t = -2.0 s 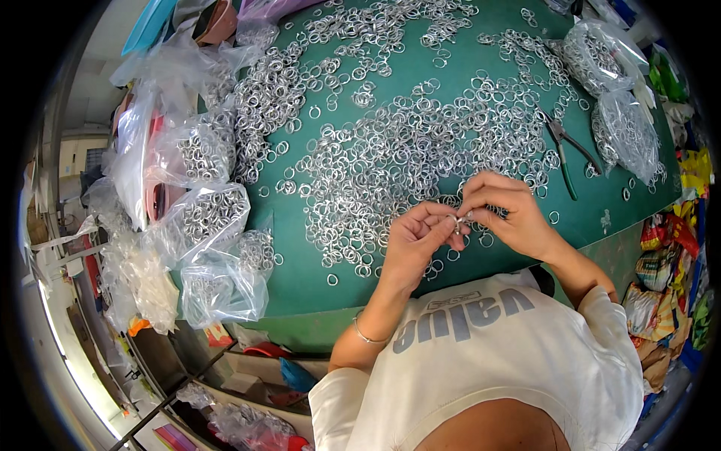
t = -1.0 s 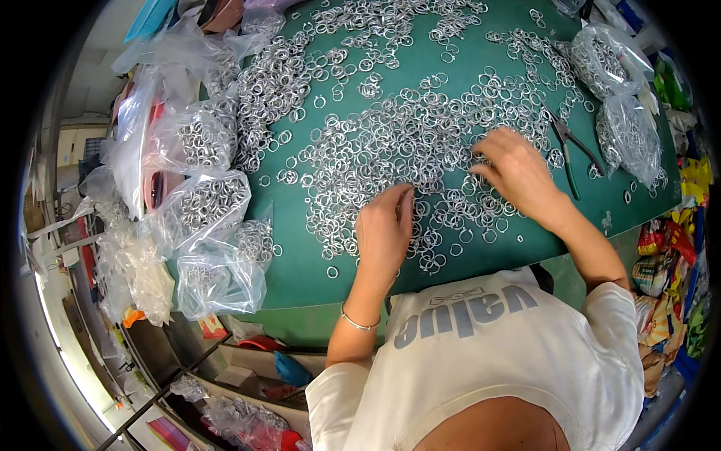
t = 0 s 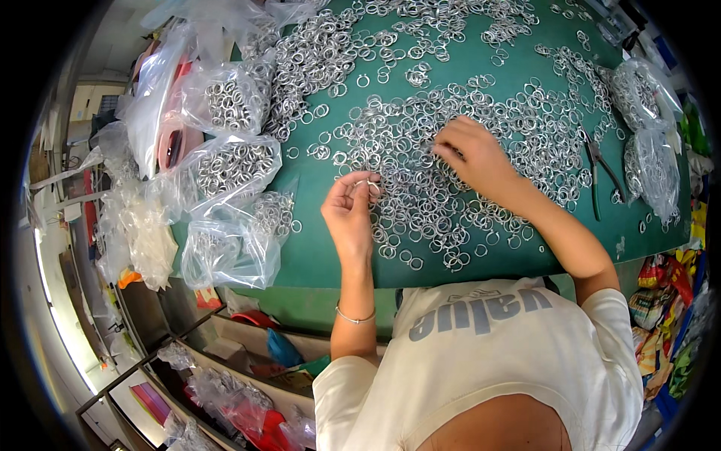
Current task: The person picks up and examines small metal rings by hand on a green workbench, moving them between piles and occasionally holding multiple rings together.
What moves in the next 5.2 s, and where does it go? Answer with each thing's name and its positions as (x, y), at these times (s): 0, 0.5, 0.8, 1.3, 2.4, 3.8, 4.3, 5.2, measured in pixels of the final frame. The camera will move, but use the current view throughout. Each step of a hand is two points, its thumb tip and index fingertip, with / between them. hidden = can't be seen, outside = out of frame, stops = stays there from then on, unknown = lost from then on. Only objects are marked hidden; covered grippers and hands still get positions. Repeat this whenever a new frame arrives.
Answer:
tangled cluster of metal rings: (435, 150) (457, 176) (450, 177) (453, 182) (457, 176) (462, 186) (447, 174) (467, 176)
left hand: (367, 179)/(366, 170) (429, 195)/(422, 174) (450, 190)/(440, 179) (445, 193)/(441, 181) (442, 193)/(445, 180) (450, 191)/(454, 184) (441, 169)/(450, 165) (455, 183)/(458, 172)
right hand: (438, 155)/(440, 147) (461, 168)/(455, 166) (461, 172)/(458, 174) (465, 180)/(461, 172) (470, 169)/(466, 165) (473, 190)/(476, 187) (477, 169)/(481, 171) (477, 185)/(479, 181)

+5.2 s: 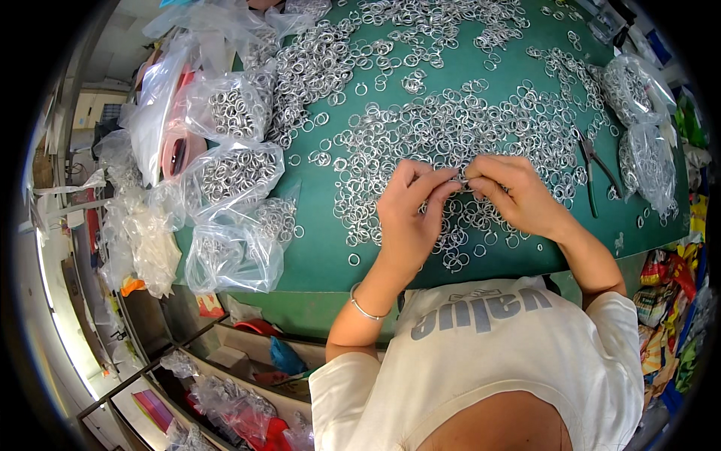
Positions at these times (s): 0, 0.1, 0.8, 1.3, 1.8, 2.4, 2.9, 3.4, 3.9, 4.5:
tangled cluster of metal rings: (462, 177) (464, 183) (469, 192) (453, 180) (450, 180) (464, 178) (459, 184) (461, 192) (460, 177) (462, 180)
left hand: (451, 185)/(453, 174) (452, 189)/(455, 178) (449, 183)/(457, 186) (447, 184)/(456, 168) (443, 188)/(444, 169) (455, 195)/(453, 174) (449, 192)/(447, 180) (446, 180)/(453, 175) (433, 175)/(434, 168) (445, 196)/(453, 178)
right hand: (472, 186)/(474, 182) (474, 187)/(474, 183) (485, 207)/(482, 204) (464, 168)/(460, 164) (468, 182)/(458, 173) (473, 177)/(462, 177) (469, 184)/(470, 184) (471, 194)/(472, 194) (465, 177)/(461, 182) (470, 180)/(461, 171)

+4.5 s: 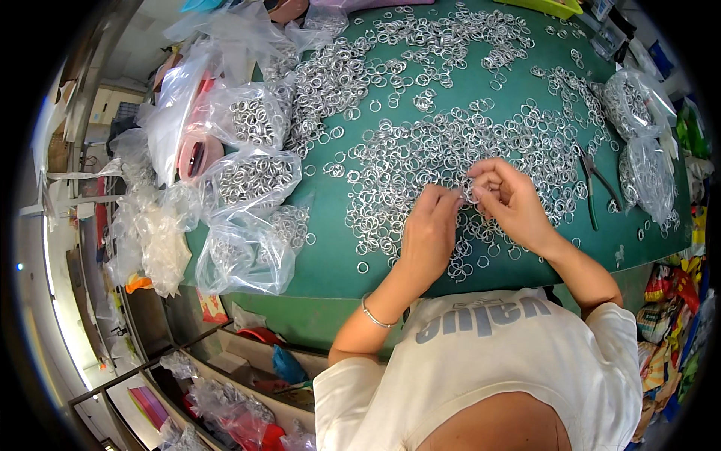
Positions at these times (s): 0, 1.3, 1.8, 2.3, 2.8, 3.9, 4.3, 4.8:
tangled cluster of metal rings: (467, 193) (465, 215) hidden hidden hidden hidden hidden hidden
heap of metal rings: (330, 78) (330, 78) (330, 78) (330, 78) (330, 78) (328, 84) (406, 49) (401, 61)
left hand: (452, 208)/(459, 190) (452, 224)/(465, 218) (422, 201)/(427, 194) (410, 172)/(393, 141) (418, 177)/(396, 137) (355, 105)/(330, 93) (413, 83)/(409, 49) (381, 111)/(382, 93)
right hand: (475, 192)/(467, 184) (478, 218)/(469, 209) (487, 199)/(475, 180) (445, 137)/(435, 122) (407, 132)/(392, 121) (323, 91)/(313, 72) (419, 61)/(407, 53) (534, 150)/(531, 133)

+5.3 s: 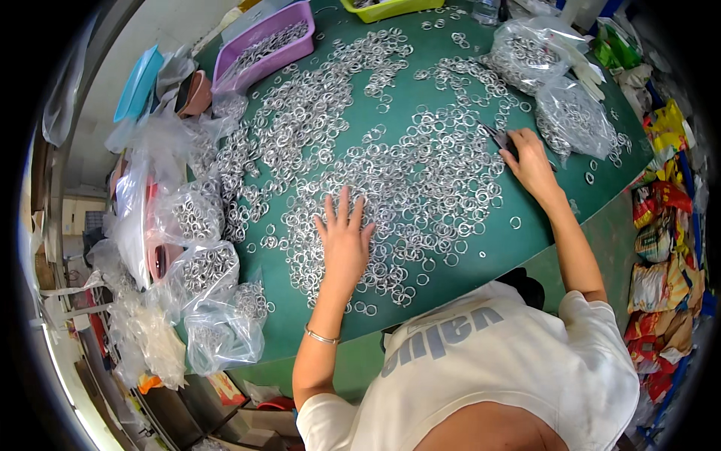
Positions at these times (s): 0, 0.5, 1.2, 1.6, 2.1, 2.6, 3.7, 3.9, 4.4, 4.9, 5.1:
green-handled pliers: (507, 144) (567, 132) (616, 116) (619, 119) (627, 124) stops
small bunch of metal rings: hidden hidden hidden hidden hidden (409, 279) (463, 280) (461, 282) (469, 267) hidden hidden
left hand: (371, 224)/(363, 198) (388, 227)/(381, 203) (380, 237)/(367, 208) (375, 255)/(360, 232) (405, 302)/(400, 286) (426, 287)/(419, 270) (464, 268)/(477, 266) (464, 263)/(477, 260) (463, 246)/(481, 248) (453, 230)/(451, 224) (436, 234)/(435, 229)
right hand: (505, 152)/(510, 132) (566, 130)/(566, 116) (622, 116)/(622, 107) (608, 96)/(608, 85) (456, 238)/(451, 225) (461, 266)/(462, 256) (510, 234)/(516, 222) (491, 237)/(497, 229) (495, 253)/(497, 244) (482, 228)/(478, 216) (491, 219)/(491, 212)

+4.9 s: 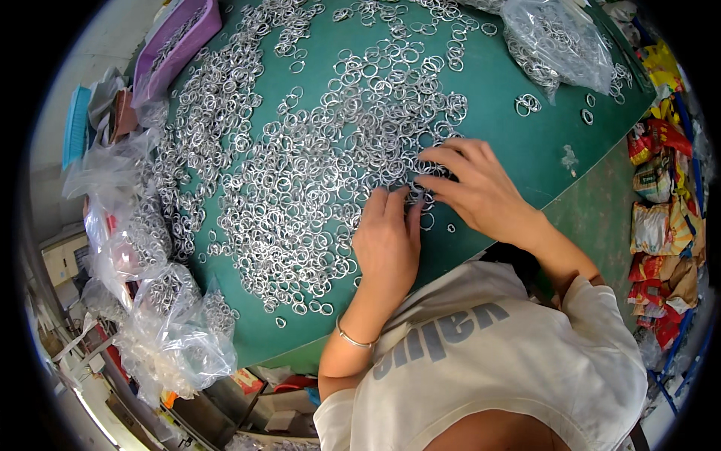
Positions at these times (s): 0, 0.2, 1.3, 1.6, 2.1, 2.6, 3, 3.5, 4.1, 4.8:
few loose metal rings: hidden hidden (389, 244) (347, 258) (340, 261) (348, 265) (330, 253) hidden hidden (300, 215)
stacked handful of metal rings: hidden hidden (439, 214) (441, 211) (444, 205) (440, 195) (426, 157) (408, 113) (396, 105) (364, 125)
left hand: (408, 202)/(403, 196) (385, 212)/(383, 207) (388, 236)/(401, 234) (364, 237)/(372, 232) (347, 241)/(345, 229) (338, 247)/(347, 225) (324, 237)/(324, 208) (321, 200)/(326, 186) (310, 159)/(306, 152) (292, 212)/(302, 209)
right hand: (446, 195)/(437, 181) (457, 183)/(455, 173) (439, 208)/(416, 204) (429, 212)/(423, 193) (419, 207)/(411, 197) (435, 165)/(422, 183) (364, 189)/(366, 179) (392, 86)/(393, 101) (374, 111)/(371, 103) (348, 139)/(351, 134)

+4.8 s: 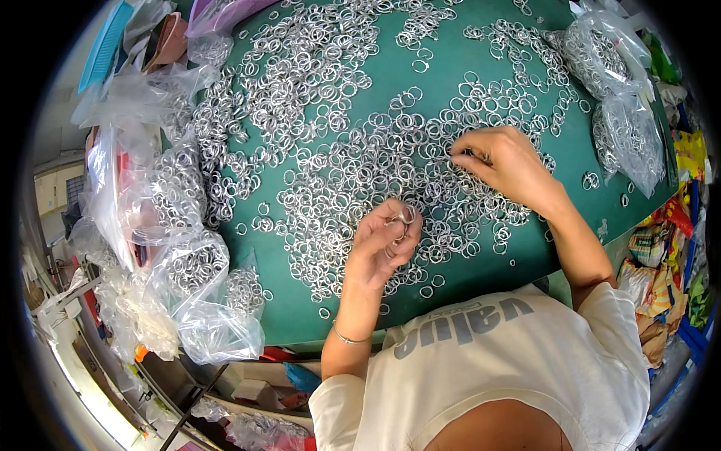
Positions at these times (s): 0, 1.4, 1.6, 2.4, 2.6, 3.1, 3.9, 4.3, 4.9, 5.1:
few loose metal rings: (402, 223) (364, 228) (369, 229) (367, 224) (368, 224) (373, 234) (374, 256) hidden hidden hidden
stacked handful of metal rings: (478, 156) (392, 149) (409, 188) (395, 204) (402, 192) (409, 206) (424, 209) (410, 156) (390, 130) (383, 121)
left hand: (397, 218)/(403, 216) (334, 212)/(366, 184) (335, 207)/(371, 179) (332, 205)/(364, 171) (325, 203)/(367, 170) (311, 207)/(364, 168) (355, 222)/(363, 191) (322, 201)/(329, 183) (312, 180)/(302, 176) (316, 185)/(301, 177)
right hand: (460, 162)/(461, 157) (369, 173)/(360, 162) (384, 197)/(375, 192) (377, 214)/(364, 207) (375, 211)/(365, 205) (381, 219)/(366, 213) (407, 216)/(402, 207) (394, 165)/(393, 154) (346, 155)/(351, 149) (359, 130)/(365, 137)

